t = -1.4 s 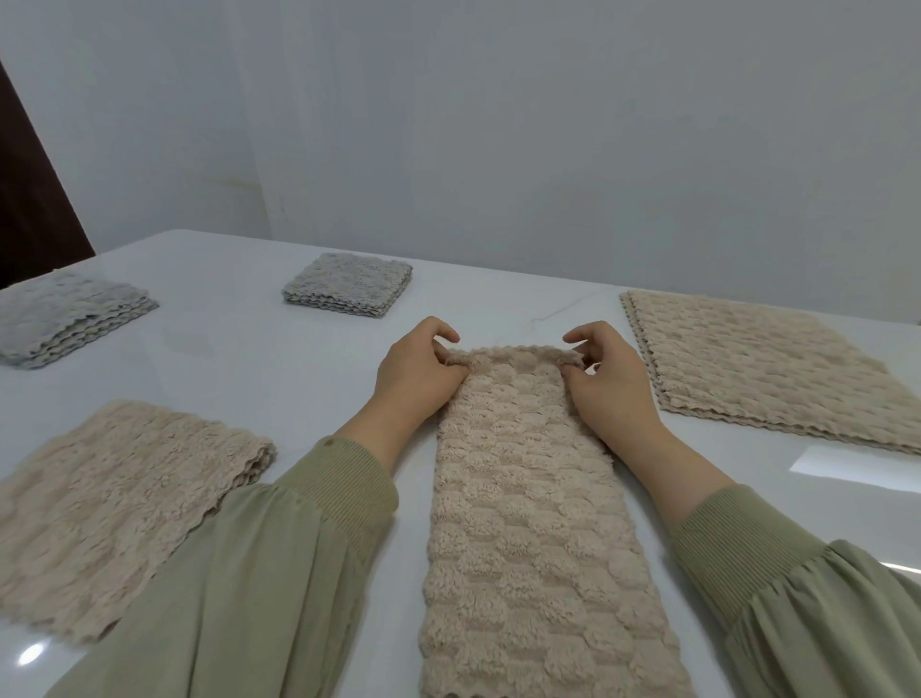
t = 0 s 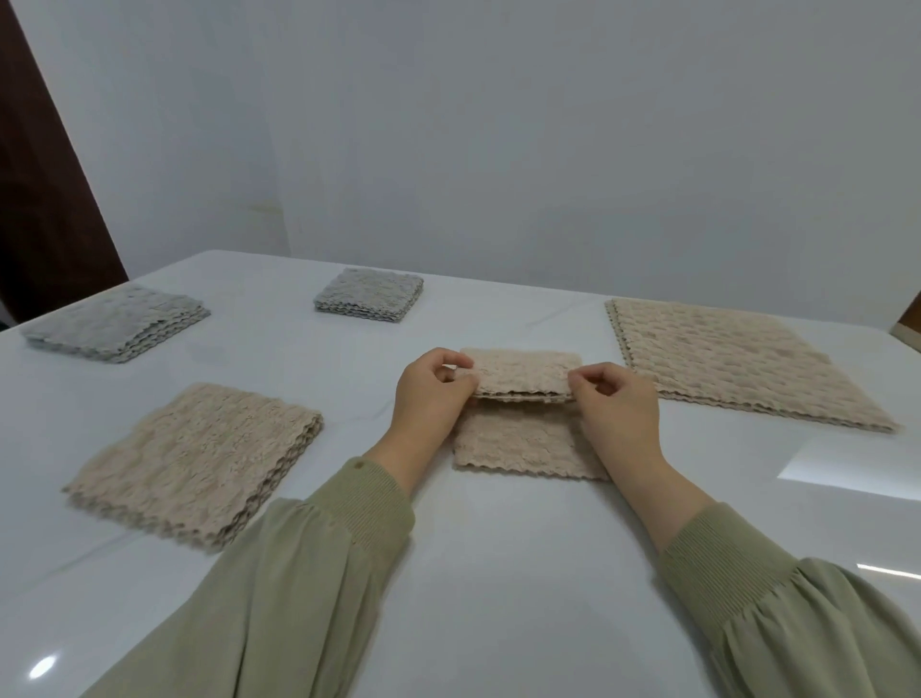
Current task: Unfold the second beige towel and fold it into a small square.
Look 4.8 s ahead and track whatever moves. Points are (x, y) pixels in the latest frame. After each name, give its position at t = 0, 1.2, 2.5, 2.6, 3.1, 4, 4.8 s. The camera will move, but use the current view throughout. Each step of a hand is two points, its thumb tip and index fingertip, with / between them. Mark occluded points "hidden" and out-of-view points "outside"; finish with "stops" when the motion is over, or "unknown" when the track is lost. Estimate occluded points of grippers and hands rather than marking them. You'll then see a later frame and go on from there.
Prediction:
beige textured towel: (521, 409) (526, 422) (535, 421) (537, 423) (519, 418) (536, 415) (536, 415)
left hand: (473, 380)/(475, 368) (470, 436)/(475, 419) (508, 434)/(515, 393) (507, 434)/(514, 394) (508, 436)/(512, 394) (506, 410)/(496, 372) (517, 409)/(511, 380)
right hand: (574, 375)/(566, 379) (600, 438)/(579, 429) (607, 478)/(596, 478) (601, 476)/(593, 486) (538, 393)/(528, 370) (542, 406)/(548, 374) (566, 402)/(562, 377)

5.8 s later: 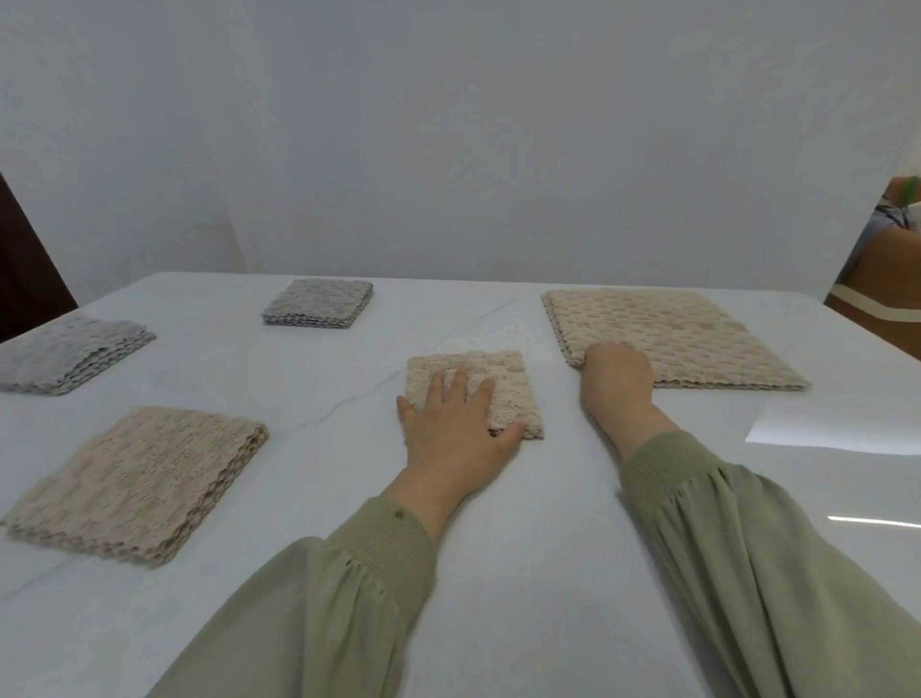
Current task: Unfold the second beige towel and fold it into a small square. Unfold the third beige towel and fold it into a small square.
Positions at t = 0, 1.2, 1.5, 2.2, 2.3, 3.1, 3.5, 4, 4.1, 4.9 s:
beige textured towel: (482, 389) (461, 403) (462, 404) (474, 361) (486, 352) (597, 308) (601, 303) stops
beige textured towel: (662, 334) (692, 406) (692, 406) (692, 406) (692, 406) (692, 406) (692, 406) (692, 406) (692, 406) (744, 423)
left hand: (520, 418)/(488, 370) (419, 399)/(418, 437) (427, 407)/(424, 411) (443, 341)/(444, 337) (454, 330)/(456, 327) (508, 330)/(512, 335) (507, 328)/(492, 352) (501, 341)/(508, 348) (494, 344)/(503, 349) (479, 423)/(478, 401)
right hand: (606, 374)/(594, 375) (495, 361)/(509, 343) (486, 373)/(508, 383) (497, 314)/(487, 336) (500, 326)/(493, 344) (614, 295)/(624, 305) (564, 310)/(572, 293) (554, 297)/(569, 275) (547, 308)/(563, 287) (605, 407)/(634, 382)

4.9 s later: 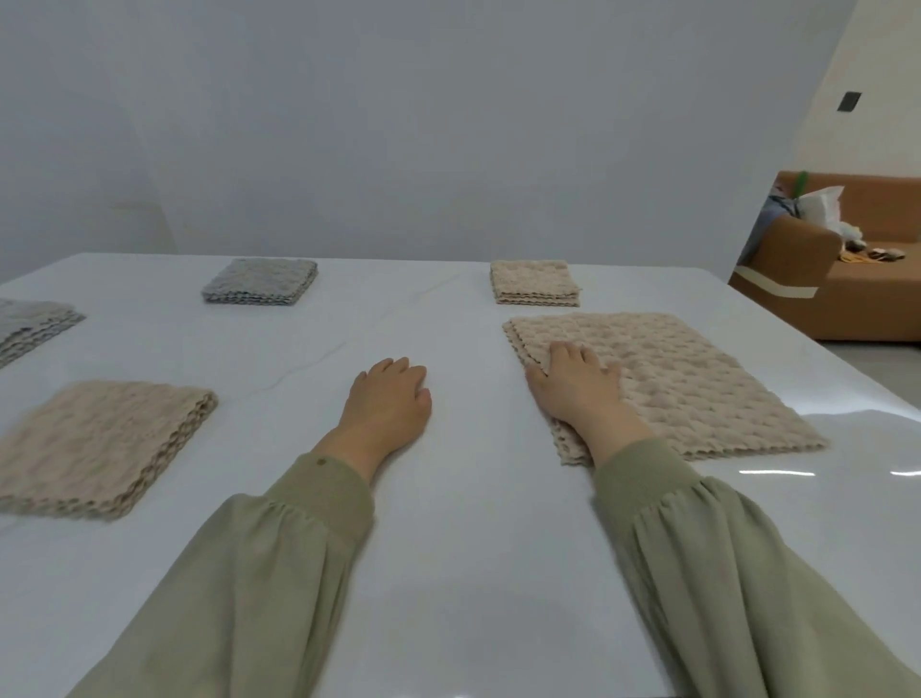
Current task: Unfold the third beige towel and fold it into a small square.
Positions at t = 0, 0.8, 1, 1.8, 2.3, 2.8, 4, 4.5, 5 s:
beige textured towel: (651, 377) (532, 331) (504, 385) (397, 356) (409, 353) (410, 359) (399, 349) (408, 380) (399, 412)
beige textured towel: hidden (653, 373) (653, 373) (653, 373) (628, 367) (647, 363) (633, 366) stops
left hand: (421, 382)/(420, 364) (353, 338)/(356, 318) (354, 334)/(358, 313) (346, 327)/(351, 310) (434, 383)/(430, 351) (413, 382)/(426, 359) (324, 367)/(337, 364) (372, 383)/(362, 346) (272, 345)/(257, 300)
right hand: (532, 364)/(557, 343) (524, 285)/(515, 285) (470, 389)/(493, 373) (476, 360)/(488, 332) (511, 361)/(517, 339) (545, 347)/(556, 339) (480, 358)/(485, 378) (426, 382)/(426, 378) (459, 352)/(473, 385)

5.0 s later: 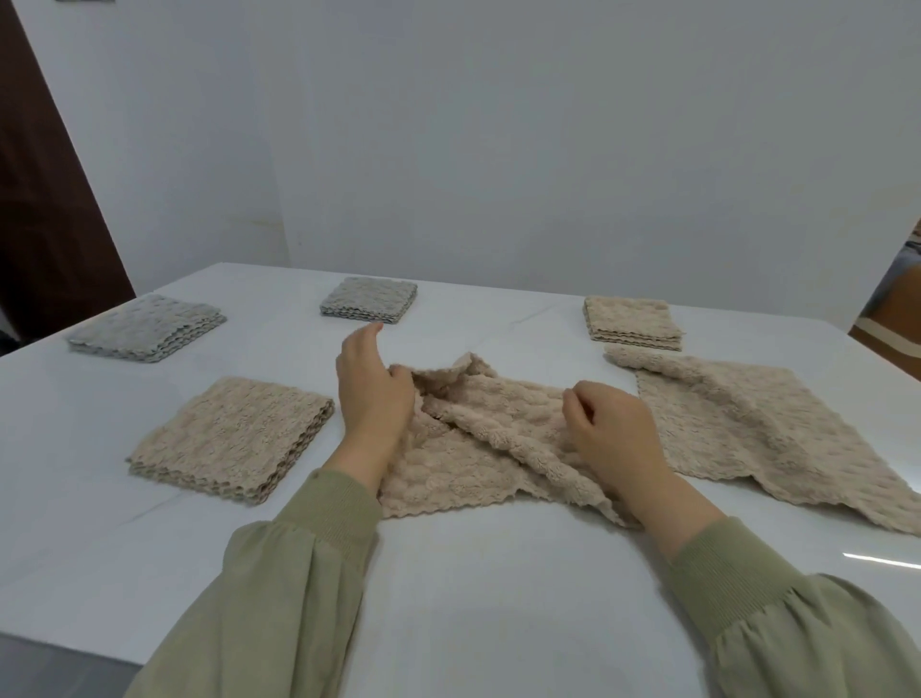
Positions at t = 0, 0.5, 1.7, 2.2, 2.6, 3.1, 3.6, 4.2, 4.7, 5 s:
beige textured towel: (489, 439) (502, 448) (503, 506) (511, 414) (499, 423) (499, 443) (494, 444) (494, 454) stops
left hand: (391, 363)/(382, 321) (493, 423)/(486, 386) (447, 406)/(415, 406) (470, 374)/(428, 310) (486, 428)/(474, 395) (479, 442)/(463, 397) (443, 391)/(432, 371) (402, 356)/(395, 347) (408, 360)/(407, 359) (407, 363)/(412, 356)
right hand: (567, 390)/(580, 425) (547, 394)/(566, 436) (562, 431)/(585, 454) (550, 387)/(583, 329) (539, 423)/(546, 397) (518, 453)/(530, 406) (511, 399)/(539, 417) (548, 359)/(548, 349) (552, 359)/(547, 353) (563, 366)/(549, 345)

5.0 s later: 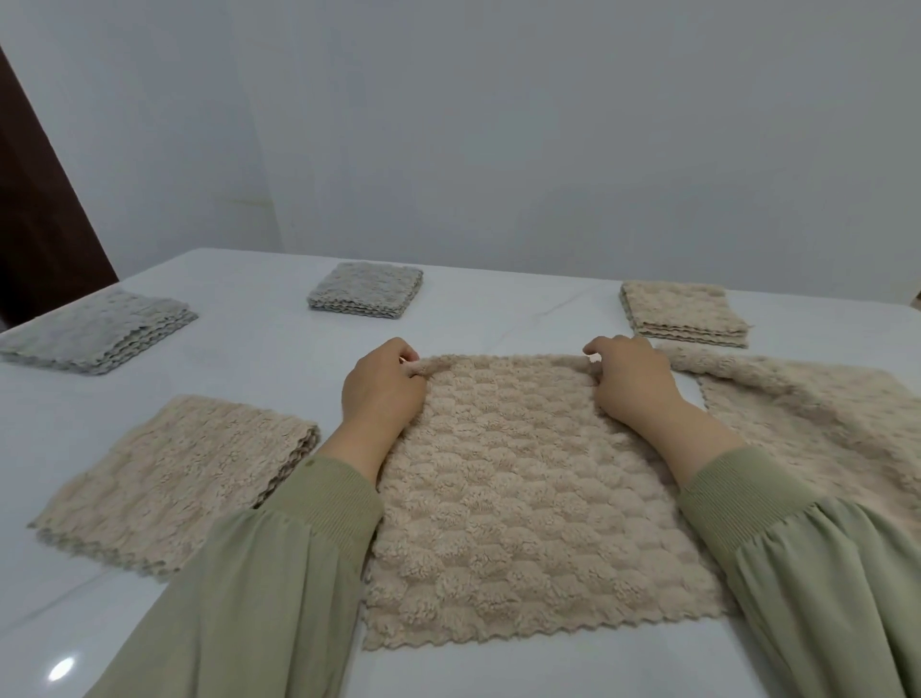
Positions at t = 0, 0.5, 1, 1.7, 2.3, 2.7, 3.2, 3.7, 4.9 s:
beige textured towel: (525, 482) (527, 480) (525, 398) (549, 412) (546, 418) (548, 418) (549, 425) (556, 425) (537, 446)
left hand: (412, 371)/(418, 362) (401, 365)/(412, 361) (417, 342)/(426, 325) (444, 414)/(448, 385) (417, 421)/(439, 395) (399, 396)/(429, 385) (413, 425)/(421, 413) (414, 432)/(427, 412) (415, 458)/(409, 485)
right hand: (607, 372)/(587, 344) (643, 372)/(638, 376) (617, 324)/(617, 304) (655, 429)/(665, 384) (682, 428)/(669, 400) (697, 394)/(683, 384) (707, 424)/(687, 422) (722, 424)/(697, 412) (707, 468)/(690, 466)

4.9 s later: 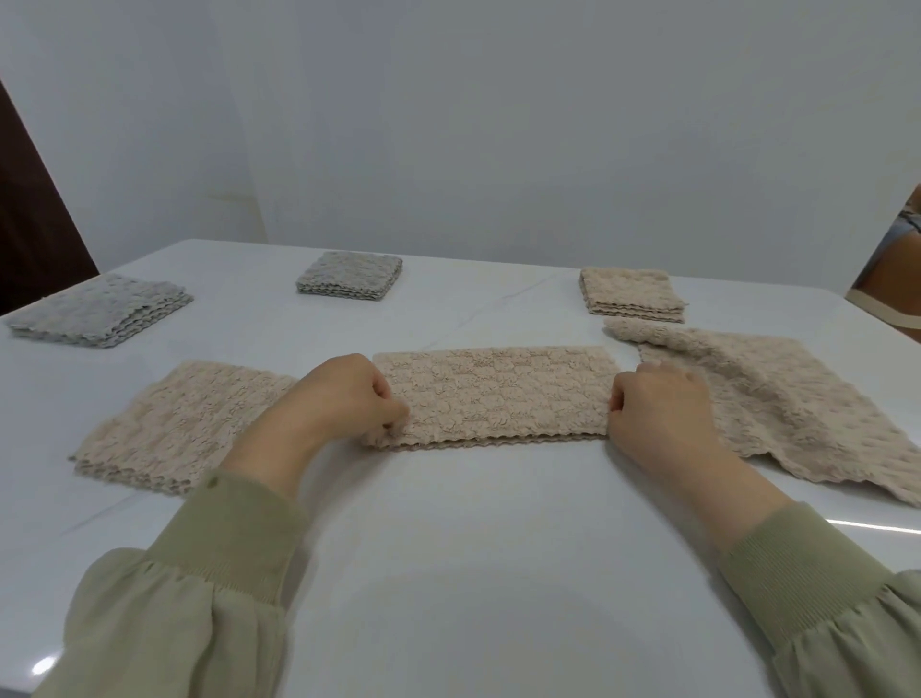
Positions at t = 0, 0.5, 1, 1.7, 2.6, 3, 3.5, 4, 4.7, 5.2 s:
beige textured towel: (497, 394) (510, 394) (505, 397) (506, 427) (508, 444) (506, 456) (502, 445) (496, 430) (506, 386) (510, 398)
left hand: (395, 405)/(390, 425) (441, 383)/(440, 352) (442, 385)/(441, 353) (477, 399)/(472, 411) (442, 340)/(435, 333) (462, 335)/(444, 340) (465, 326)/(451, 329) (441, 327)/(457, 320) (452, 343)/(459, 353) (454, 386)/(447, 371)
right hand: (634, 410)/(622, 410) (472, 370)/(475, 350) (579, 356)/(576, 356) (540, 382)/(549, 390) (558, 352)/(562, 342) (548, 347)/(551, 340) (547, 340)/(546, 337) (557, 333)/(541, 322) (565, 341)/(550, 338) (571, 409)/(564, 397)

